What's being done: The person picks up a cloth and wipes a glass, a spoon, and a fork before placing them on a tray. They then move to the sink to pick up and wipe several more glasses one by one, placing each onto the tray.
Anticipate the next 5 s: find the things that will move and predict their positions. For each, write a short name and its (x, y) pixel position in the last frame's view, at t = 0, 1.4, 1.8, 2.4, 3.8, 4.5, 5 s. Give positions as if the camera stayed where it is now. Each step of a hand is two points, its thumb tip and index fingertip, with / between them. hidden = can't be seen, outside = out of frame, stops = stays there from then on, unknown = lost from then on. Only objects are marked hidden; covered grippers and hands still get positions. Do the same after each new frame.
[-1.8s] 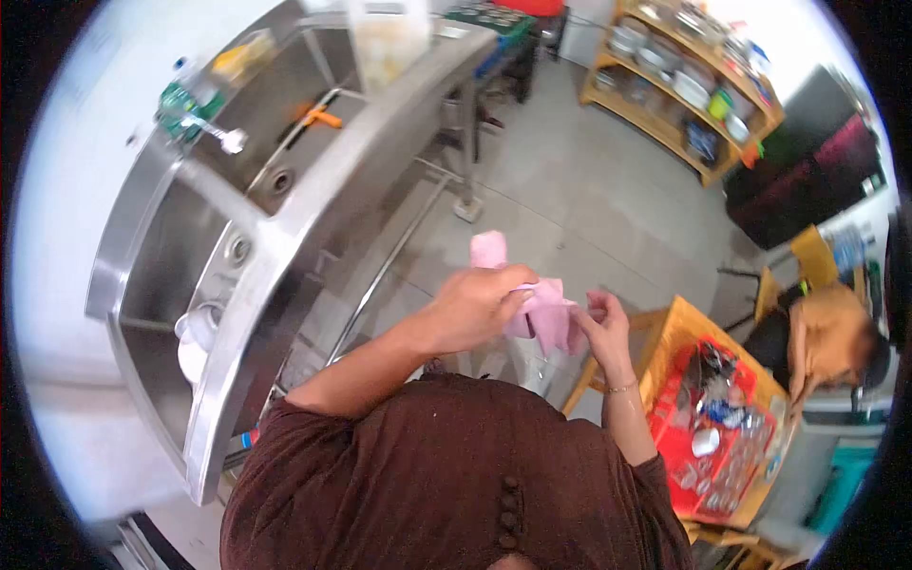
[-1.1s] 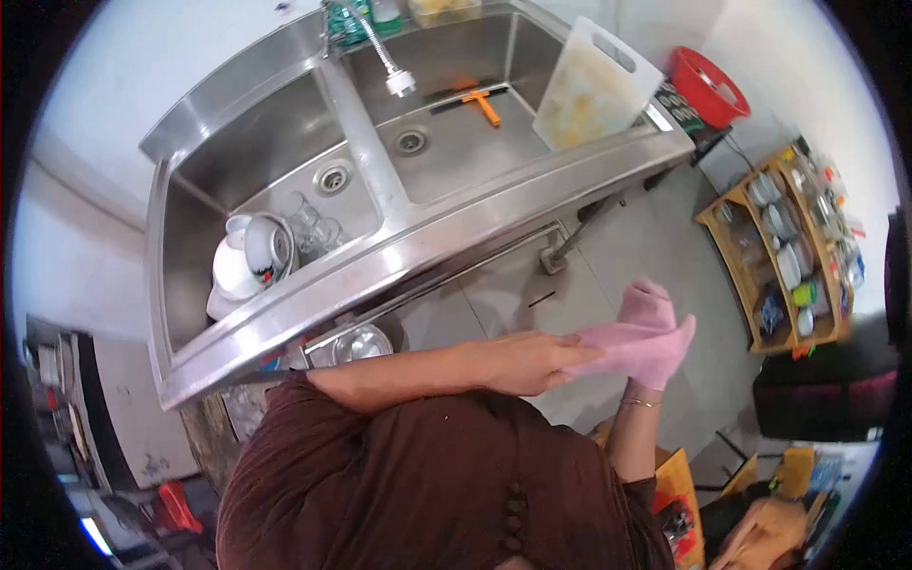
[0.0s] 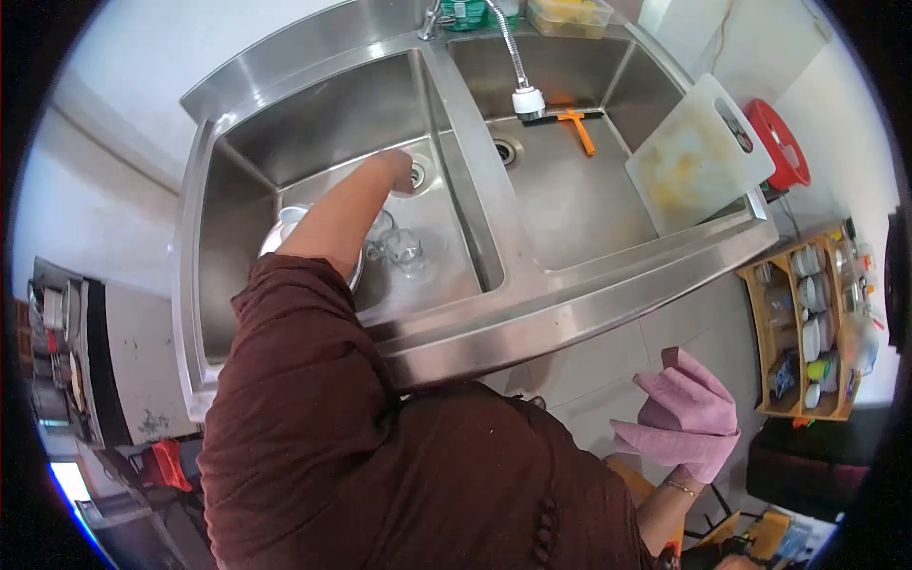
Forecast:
pink cloth: (687, 418) (643, 425) (639, 419) (642, 419) (745, 474) (731, 507) (711, 516)
clear glass mug: (380, 228) hidden hidden (390, 235) (391, 207) (384, 177) (339, 121)
left hand: (410, 187)/(398, 173) (393, 223)/(390, 207) (393, 243)/(388, 226) (395, 240)/(388, 223) (397, 210)/(381, 198) (386, 186)/(372, 176) (324, 105)/(342, 99)
right hand: (657, 406)/(663, 365) (618, 435)/(620, 410) (612, 431)/(611, 414) (613, 449)/(622, 423) (650, 507)/(680, 458) (637, 484)/(669, 443) (691, 457)/(715, 428)

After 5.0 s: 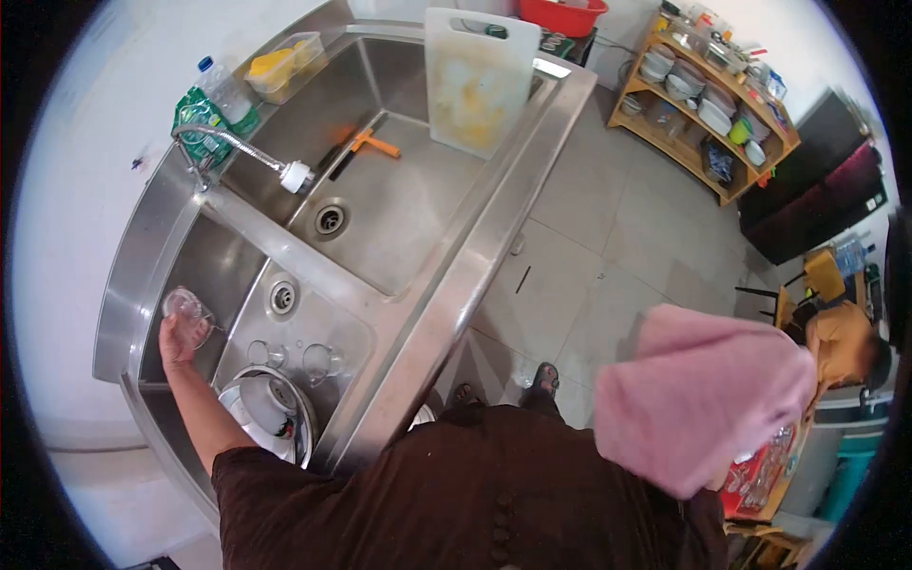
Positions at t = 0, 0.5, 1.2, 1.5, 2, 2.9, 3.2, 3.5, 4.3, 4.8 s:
pink cloth: (698, 396) (690, 358) (697, 398) (691, 391) (711, 388) (694, 390) (709, 382) (732, 378) (695, 403) (765, 453)
clear glass mug: (188, 315) (168, 306) (678, 305) (703, 337) (716, 339) (671, 342) (696, 366) (696, 331) (725, 364) (691, 428)
left hand: (173, 309)/(182, 291) (168, 293)/(140, 279) (668, 289)/(669, 279) (716, 316)/(709, 298) (718, 309)/(716, 309) (700, 320)/(686, 327) (724, 334)/(720, 349) (718, 324)/(708, 319) (718, 380)/(740, 337) (734, 409)/(715, 421)
right hand: (615, 367)/(629, 313) (664, 361)/(655, 331) (716, 361)/(724, 349) (677, 383)/(691, 341) (709, 362)/(726, 351) (678, 386)/(689, 369) (700, 363)/(711, 344) (735, 358)/(750, 341) (725, 370)/(709, 363) (773, 435)/(770, 433)

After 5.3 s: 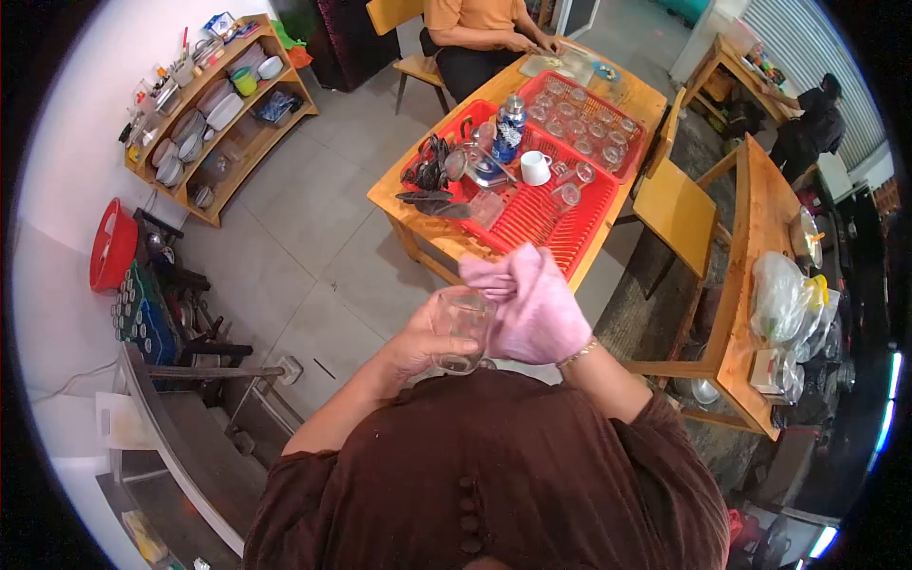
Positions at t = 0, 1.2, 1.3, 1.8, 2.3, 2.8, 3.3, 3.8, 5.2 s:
pink cloth: (530, 304) (512, 276) (486, 292) (500, 309) (474, 308) (526, 296) (484, 304) (463, 292) (471, 325)
clear glass mug: (460, 329) (455, 265) (455, 264) (445, 271) (465, 267) (447, 273) (448, 300) (422, 301) (437, 297)
left hand: (467, 328)/(474, 292) (468, 258)/(484, 233) (465, 275)/(482, 243) (455, 269)/(481, 261) (459, 296)/(472, 226) (437, 297)/(470, 235) (435, 306)/(474, 263) (396, 302)/(452, 302) (415, 302)/(460, 281)
right hand: (499, 258)/(478, 270) (501, 245)/(505, 244) (488, 246)/(487, 244) (453, 280)/(470, 262) (434, 279)/(437, 252) (509, 261)/(504, 270) (464, 280)/(486, 227) (436, 266)/(443, 248) (455, 325)/(454, 312)

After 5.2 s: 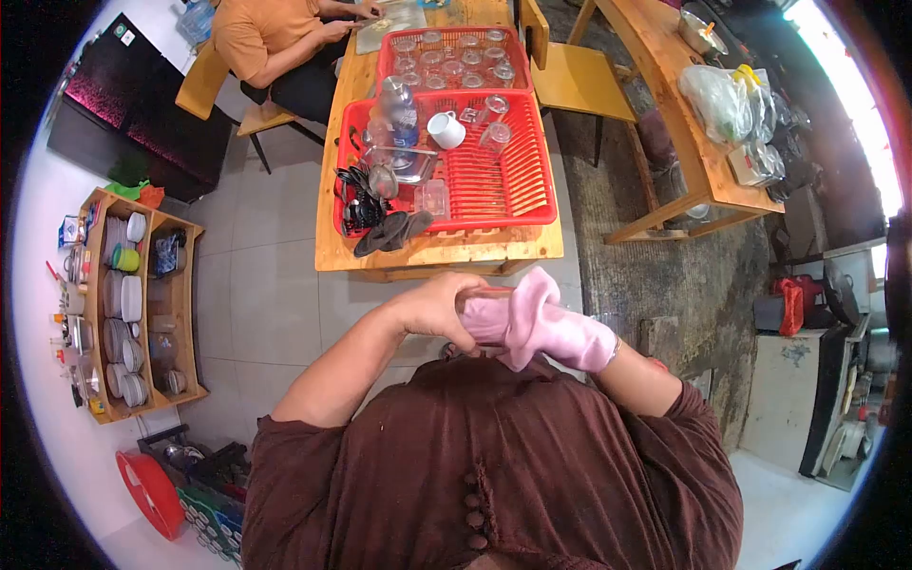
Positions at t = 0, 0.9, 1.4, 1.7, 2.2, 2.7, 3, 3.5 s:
pink cloth: (534, 322) (579, 299) (666, 259) (683, 267) (680, 283) (657, 310) (661, 352) (705, 481)
clear glass mug: (483, 321) (547, 263) (509, 166) (506, 178) (502, 170) (529, 150) hidden hidden
left hand: (472, 342)/(487, 289) (557, 287)/(542, 233) (522, 182)/(490, 170) (520, 184)/(484, 159) (514, 177)/(495, 152) (540, 162)/(526, 133) (585, 172)/(584, 136) (686, 301)/(705, 269)
right hand: (521, 333)/(512, 324) (530, 275)/(525, 254) (651, 258)/(654, 231) (669, 238)/(669, 252) (669, 251)/(667, 260) (660, 272)/(641, 270) (645, 329)/(663, 311) (696, 476)/(706, 453)

